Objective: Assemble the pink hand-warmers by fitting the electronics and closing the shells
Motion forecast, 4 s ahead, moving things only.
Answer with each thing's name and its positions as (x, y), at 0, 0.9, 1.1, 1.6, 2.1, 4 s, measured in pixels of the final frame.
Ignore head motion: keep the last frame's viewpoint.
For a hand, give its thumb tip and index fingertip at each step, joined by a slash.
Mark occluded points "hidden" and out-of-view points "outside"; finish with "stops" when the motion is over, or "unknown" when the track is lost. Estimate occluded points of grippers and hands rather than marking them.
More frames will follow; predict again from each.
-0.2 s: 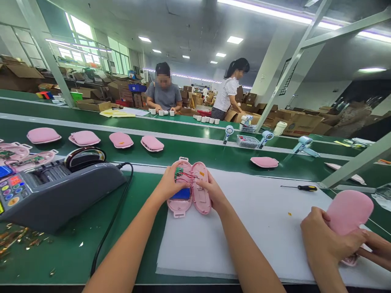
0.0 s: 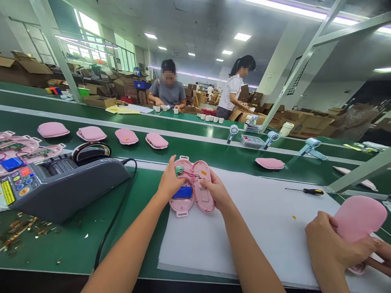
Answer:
left hand: (188, 178)/(177, 158) (187, 175)/(188, 162) (184, 177)/(186, 159) (185, 180)/(193, 176) (186, 176)/(191, 174) (189, 165)/(197, 163)
right hand: (199, 181)/(198, 167) (196, 178)/(197, 161) (200, 180)/(200, 165) (199, 181)/(199, 165) (196, 177)/(206, 164) (198, 172)/(195, 166)

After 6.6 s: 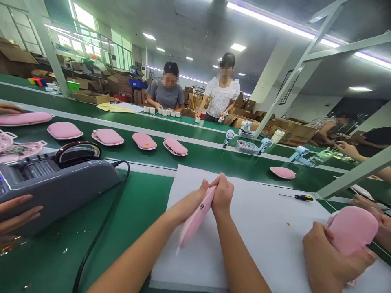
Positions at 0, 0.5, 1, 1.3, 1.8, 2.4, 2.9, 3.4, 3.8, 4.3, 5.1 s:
pink hand-warmer: (197, 216) (189, 184) (189, 185) (190, 185) (191, 186) (192, 185) (191, 182) (191, 180) (193, 181) (193, 182) (191, 188)
left hand: (210, 184)/(215, 206) (182, 185)/(186, 178) (177, 182)/(184, 181) (184, 183)/(186, 180) (181, 183)/(188, 181) (186, 184)/(188, 179) (185, 181)/(182, 179) (185, 179)/(183, 178) (187, 181)/(184, 180) (194, 186)/(184, 188) (194, 183)/(183, 164)
right hand: (222, 175)/(212, 189) (196, 180)/(197, 179) (195, 180)/(191, 181) (196, 182)/(194, 177) (195, 184)/(194, 182) (196, 186)/(196, 180) (195, 184)/(197, 179) (195, 182)/(198, 178) (196, 182)/(200, 177) (199, 185)/(207, 168) (196, 193)/(195, 170)

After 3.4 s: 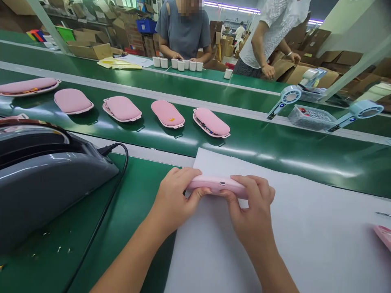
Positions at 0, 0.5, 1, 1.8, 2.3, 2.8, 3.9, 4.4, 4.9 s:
pink hand-warmer: (217, 186) (221, 189) (223, 195) (221, 224) (210, 218) (205, 268) outside outside outside
left hand: (208, 185)/(203, 179) (211, 190)/(206, 185) (226, 210)/(206, 206) (233, 237)/(205, 158) (227, 232)/(210, 159) (239, 250)/(242, 209) outside outside/(208, 290) outside/(206, 282)
right hand: (225, 189)/(229, 180) (227, 192)/(234, 180) (234, 202)/(252, 169) (233, 240)/(232, 185) (216, 237)/(219, 185) (222, 241)/(227, 197) outside outside outside/(237, 291)

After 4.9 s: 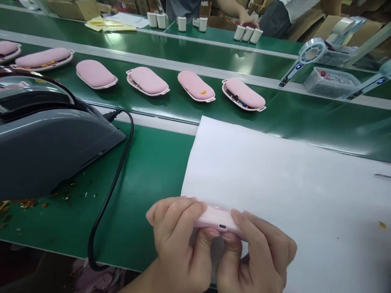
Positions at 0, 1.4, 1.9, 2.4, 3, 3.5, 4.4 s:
pink hand-warmer: (219, 221) (218, 219) (211, 199) (213, 215) (223, 215) outside (227, 273)
left hand: (201, 222)/(207, 210) (212, 233)/(199, 246) (212, 214)/(196, 231) (212, 220)/(198, 235) (219, 227)/(225, 207) unknown
right hand: (238, 230)/(233, 217) (272, 204)/(238, 216) (250, 176)/(226, 198) (261, 189)/(229, 198) (246, 203)/(264, 170) (282, 261)/(273, 175) outside/(234, 209)

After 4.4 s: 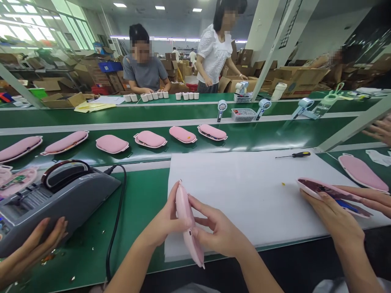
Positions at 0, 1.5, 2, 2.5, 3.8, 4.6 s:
pink hand-warmer: (189, 225) (182, 213) hidden hidden (165, 242) (182, 226)
black and yellow screwdriver: (295, 155) (295, 155) hidden hidden (223, 272) (220, 279)
left hand: (192, 219)/(178, 182) (186, 197)/(167, 179) unknown
right hand: (193, 230)/(186, 195) (226, 171)/(226, 162) unknown

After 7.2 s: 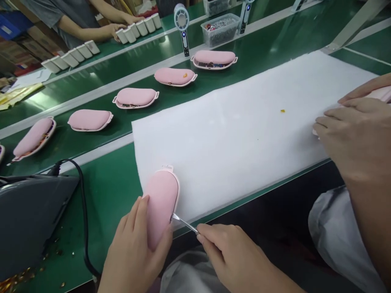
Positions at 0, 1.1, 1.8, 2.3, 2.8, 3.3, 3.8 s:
black and yellow screwdriver: (200, 235) (204, 218) (200, 218) (202, 218) (206, 223) (203, 220) (201, 217)
left hand: (166, 224)/(148, 197) (168, 222)/(151, 196) (162, 207)/(149, 199) (158, 205)/(148, 200) (172, 213)/(154, 198) (173, 215)/(156, 200) (166, 214)/(154, 199)
right hand: (201, 230)/(203, 259) (208, 219)/(212, 244) (204, 221)/(214, 243) (207, 223)/(209, 243) (215, 238)/(211, 244) unknown

